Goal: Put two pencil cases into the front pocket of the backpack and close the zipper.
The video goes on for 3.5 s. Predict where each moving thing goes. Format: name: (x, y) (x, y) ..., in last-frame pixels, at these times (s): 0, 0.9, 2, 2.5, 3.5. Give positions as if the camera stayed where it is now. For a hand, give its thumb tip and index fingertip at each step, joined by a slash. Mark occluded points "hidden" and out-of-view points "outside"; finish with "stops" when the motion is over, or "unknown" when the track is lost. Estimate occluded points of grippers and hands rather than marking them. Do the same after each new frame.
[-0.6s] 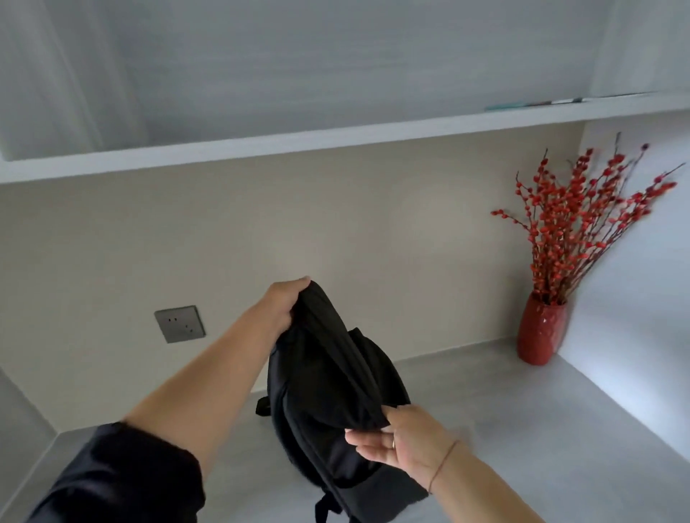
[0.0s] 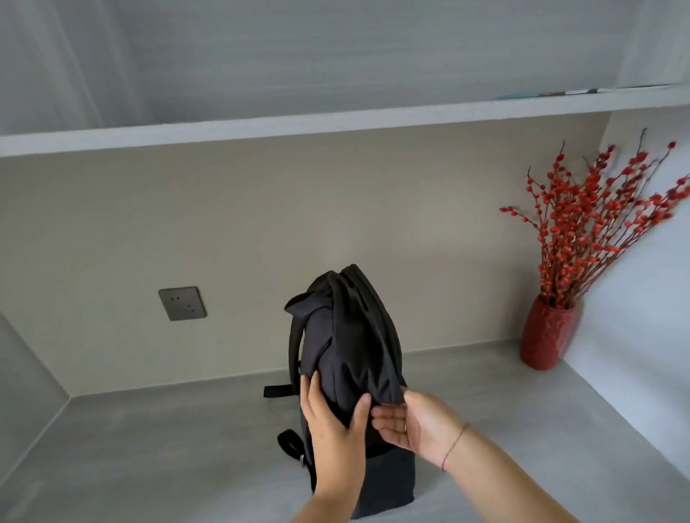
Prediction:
black Nike backpack: (354, 390) (329, 385) (303, 371) (300, 369) (331, 345)
left hand: (372, 394)/(320, 367) (271, 352)/(280, 350) (268, 400)/(265, 401) (287, 413)/(252, 404) (285, 360)/(280, 340)
right hand: (392, 383)/(375, 403) (334, 468)/(342, 468) (354, 328)/(371, 319) (347, 332)/(340, 337) (377, 336)/(370, 324)

